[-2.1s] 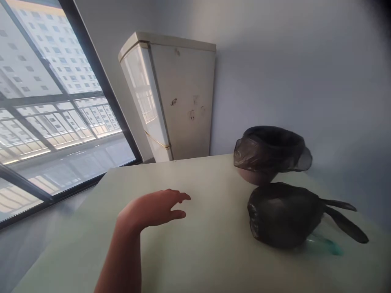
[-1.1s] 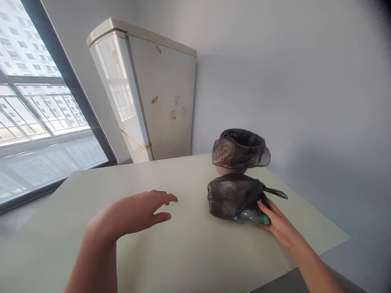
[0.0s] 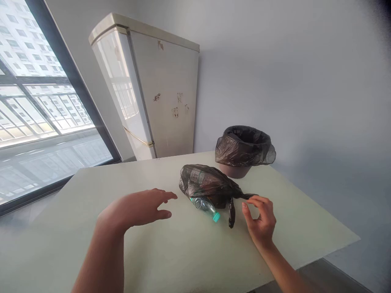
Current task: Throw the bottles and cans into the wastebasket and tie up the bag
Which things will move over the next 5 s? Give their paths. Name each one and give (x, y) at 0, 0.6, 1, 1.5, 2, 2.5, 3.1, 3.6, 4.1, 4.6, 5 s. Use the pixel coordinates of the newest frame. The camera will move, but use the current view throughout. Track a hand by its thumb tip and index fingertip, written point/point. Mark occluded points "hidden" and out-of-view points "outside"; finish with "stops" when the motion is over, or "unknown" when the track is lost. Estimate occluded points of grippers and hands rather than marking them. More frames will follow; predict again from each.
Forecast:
black plastic bag: (209, 185) (208, 187) (206, 186) (208, 185) (211, 186) (213, 186) (207, 186) (204, 182) (199, 185) (200, 191) (201, 193)
clear bottle with teal cap: (202, 204) (204, 206) (204, 207) (206, 207) (204, 206) (204, 206) (181, 192) (180, 185) (175, 190) stops
left hand: (170, 213)/(174, 198) (177, 222)/(185, 214) (186, 233)/(200, 212) (187, 230)/(200, 204) (188, 228)/(198, 199) (187, 226)/(197, 198) (177, 199)/(180, 191) (184, 202)/(182, 204) (182, 210)/(182, 199) (180, 204)/(179, 208) (181, 208)/(182, 204)
right hand: (245, 204)/(246, 204) (225, 207)/(230, 202) (225, 212)/(225, 216) (222, 220)/(224, 225) (220, 223)/(224, 228) (220, 225)/(222, 230) (182, 223)/(181, 223) (196, 199)/(193, 201) (194, 205)/(193, 203) (209, 195)/(213, 192) (216, 184)/(208, 177)

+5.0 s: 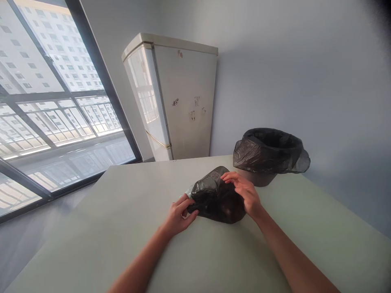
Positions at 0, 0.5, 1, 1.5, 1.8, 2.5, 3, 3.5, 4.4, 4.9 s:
left hand: (195, 211)/(197, 207) (187, 206)/(187, 207) (191, 210)/(186, 213) (173, 195)/(179, 204) (185, 215)/(190, 218) (190, 209)/(190, 214) (183, 207)/(191, 191) (181, 204)/(189, 189) (190, 203)/(189, 199) (193, 206)/(198, 193)
right hand: (234, 190)/(225, 182) (227, 183)/(226, 187) (222, 189)/(222, 178) (246, 181)/(261, 169) (217, 224)/(206, 228) (225, 199)/(224, 206) (222, 205)/(210, 181) (215, 195)/(212, 187) (213, 198)/(204, 191) (210, 200)/(202, 192)

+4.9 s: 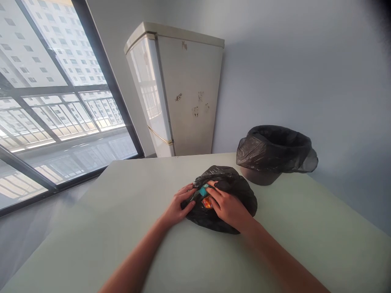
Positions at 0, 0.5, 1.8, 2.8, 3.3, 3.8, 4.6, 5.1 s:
black plastic bag: (221, 199) (221, 198) (221, 198) (218, 209) (208, 202) stops
clear bottle with teal cap: (205, 190) (207, 190) (208, 188) (215, 179) (201, 184) (159, 169) (129, 172) (127, 173)
clear bottle with teal cap: (192, 193) (193, 193) (193, 193) (193, 193) (193, 193) (193, 193) (193, 193) (179, 198)
left hand: (195, 202)/(200, 190) (188, 196)/(188, 180) (193, 202)/(195, 188) (192, 199)/(185, 180) (188, 193)/(180, 177) (164, 179)/(155, 174) (139, 181)/(131, 178) (141, 180)/(131, 178)
right hand: (212, 197)/(204, 189) (210, 199)/(205, 187) (214, 199)/(204, 186) (248, 184)/(251, 177) (229, 192)/(227, 183) (217, 200)/(211, 191) (203, 211)/(196, 211) (204, 210)/(188, 202)

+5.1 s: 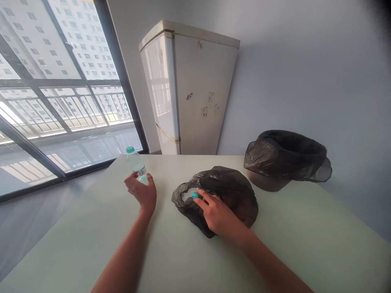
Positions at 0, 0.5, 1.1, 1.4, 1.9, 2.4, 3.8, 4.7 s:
black plastic bag: (219, 197) (222, 198) (217, 202) (213, 210) (212, 212) (215, 207) stops
clear bottle with teal cap: (192, 195) (194, 194) (204, 195) (215, 191) (214, 191) (207, 200) (163, 165) (162, 165)
left hand: (149, 175)/(139, 173) (192, 190)/(196, 187) (190, 190)/(197, 188) (188, 188)/(194, 186) (186, 197)/(194, 187) (188, 214)/(200, 196) (169, 177)/(160, 170) (167, 176)/(153, 171)
right hand: (210, 210)/(194, 201) (206, 211)/(190, 201) (212, 206)/(205, 203) (241, 193)/(249, 186) (244, 186)/(250, 181) (235, 190)/(241, 182) (209, 207)/(207, 211) (216, 202)/(212, 204)

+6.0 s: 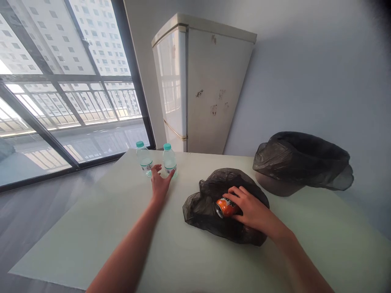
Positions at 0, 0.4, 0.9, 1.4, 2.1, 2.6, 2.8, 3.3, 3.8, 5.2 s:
black plastic bag: (223, 203) (223, 203) (223, 203) (223, 203) (223, 203) (223, 203) (223, 203) (223, 203) (232, 208) (227, 204)
clear bottle with teal cap: (169, 160) (169, 163) (122, 183) (122, 186) stops
orange soda can: (227, 207) (226, 206) (227, 206) (228, 204) (226, 195) (170, 165) (166, 165) (170, 166) stops
left hand: (173, 171)/(161, 166) (174, 174)/(166, 169) (137, 192)/(125, 194) (136, 196)/(117, 191) (229, 214)/(223, 184) (175, 170)/(167, 160) (171, 171)/(163, 162) (174, 173)/(167, 166) (174, 172)/(160, 163) (202, 193)/(205, 187)
right hand: (238, 212)/(222, 198) (237, 212)/(222, 198) (235, 212)/(222, 197) (230, 212)/(224, 195) (223, 201)/(233, 199) (225, 200)/(224, 202) (225, 200)/(225, 203) (227, 198)/(228, 205) (248, 196)/(242, 191) (252, 221)/(236, 210)

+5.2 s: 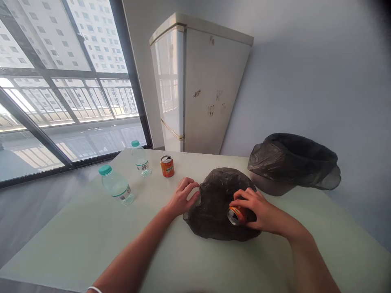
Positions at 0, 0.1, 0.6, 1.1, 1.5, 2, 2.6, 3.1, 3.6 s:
black plastic bag: (221, 203) (221, 203) (223, 210) (223, 210) (223, 210) (223, 210) (223, 208) (216, 214) (211, 205)
orange soda can: (238, 214) (236, 208) (204, 197) (168, 185) (161, 187) (157, 190) (155, 191) stops
left hand: (197, 193)/(200, 187) (201, 196)/(202, 187) (204, 207)/(203, 184) (170, 186)/(170, 174) (170, 181)/(169, 177) (161, 178)/(160, 183) (175, 177)/(177, 173) (195, 200)/(206, 196) (187, 192)/(195, 186)
right hand: (246, 220)/(231, 209) (240, 218)/(230, 200) (208, 209)/(209, 184) (213, 202)/(209, 193) (217, 199)/(213, 191) (220, 197)/(215, 190) (251, 181)/(245, 183) (230, 191)/(224, 188) (232, 187)/(233, 192)

